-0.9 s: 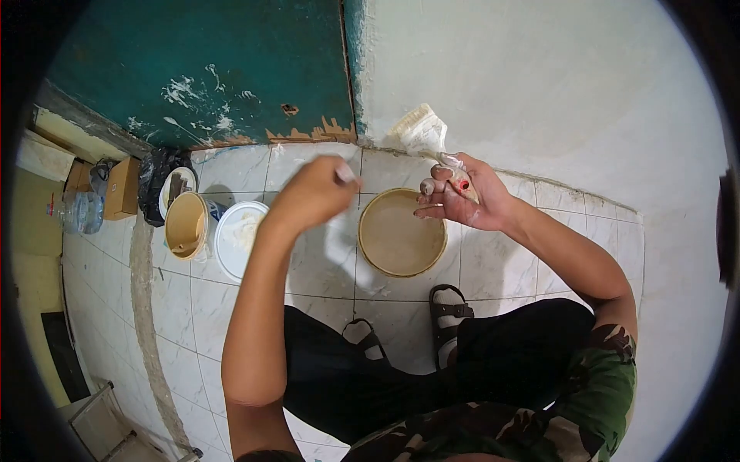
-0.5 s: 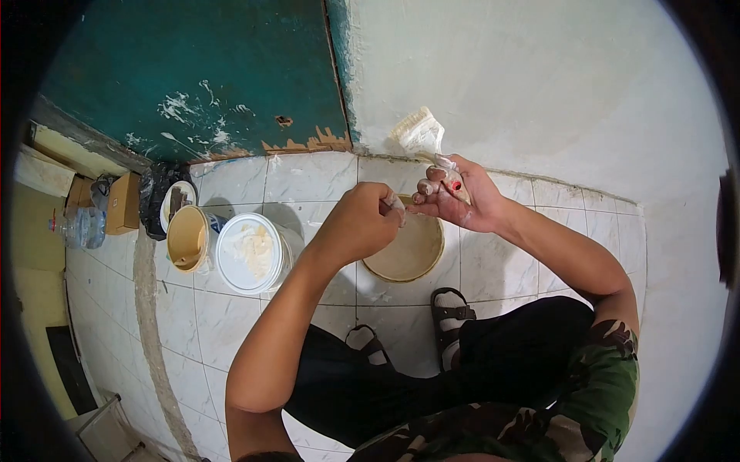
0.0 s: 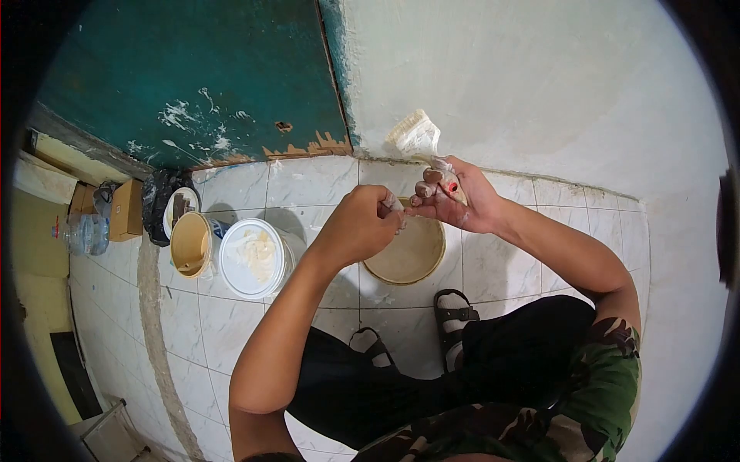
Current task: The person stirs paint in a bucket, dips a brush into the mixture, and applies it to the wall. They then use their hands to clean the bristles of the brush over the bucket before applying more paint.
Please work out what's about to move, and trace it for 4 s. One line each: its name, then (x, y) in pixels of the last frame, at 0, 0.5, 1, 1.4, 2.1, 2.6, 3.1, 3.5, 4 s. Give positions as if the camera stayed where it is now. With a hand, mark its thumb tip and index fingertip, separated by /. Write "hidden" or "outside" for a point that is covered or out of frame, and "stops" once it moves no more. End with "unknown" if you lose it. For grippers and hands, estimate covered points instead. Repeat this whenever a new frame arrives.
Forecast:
left hand: (399, 215)/(391, 219) (399, 215)/(392, 218) (398, 216)/(391, 219) (396, 218)/(387, 219) (393, 200)/(386, 213) (400, 209)/(393, 213) (398, 209)/(394, 216) (396, 206)/(392, 215) (387, 199)/(374, 206)
right hand: (435, 160)/(442, 179) (435, 158)/(433, 180) (433, 160)/(439, 182) (434, 160)/(439, 182) (436, 160)/(436, 188) (432, 163)/(424, 189) (431, 167)/(420, 187) (428, 168)/(410, 181) (431, 167)/(416, 190)

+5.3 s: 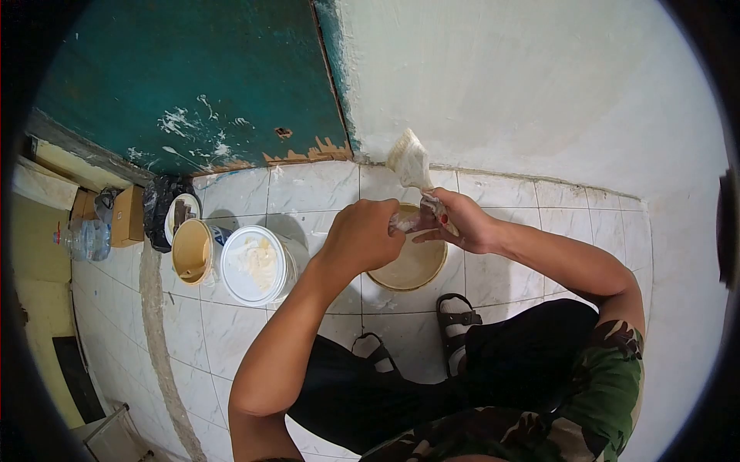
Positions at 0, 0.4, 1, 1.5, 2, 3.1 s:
left hand: (395, 231)/(389, 224) (387, 202)/(383, 209) (406, 215)/(397, 216) stops
right hand: (427, 188)/(415, 205) (426, 186)/(409, 205) (420, 192)/(413, 206) (417, 199)/(416, 211) stops

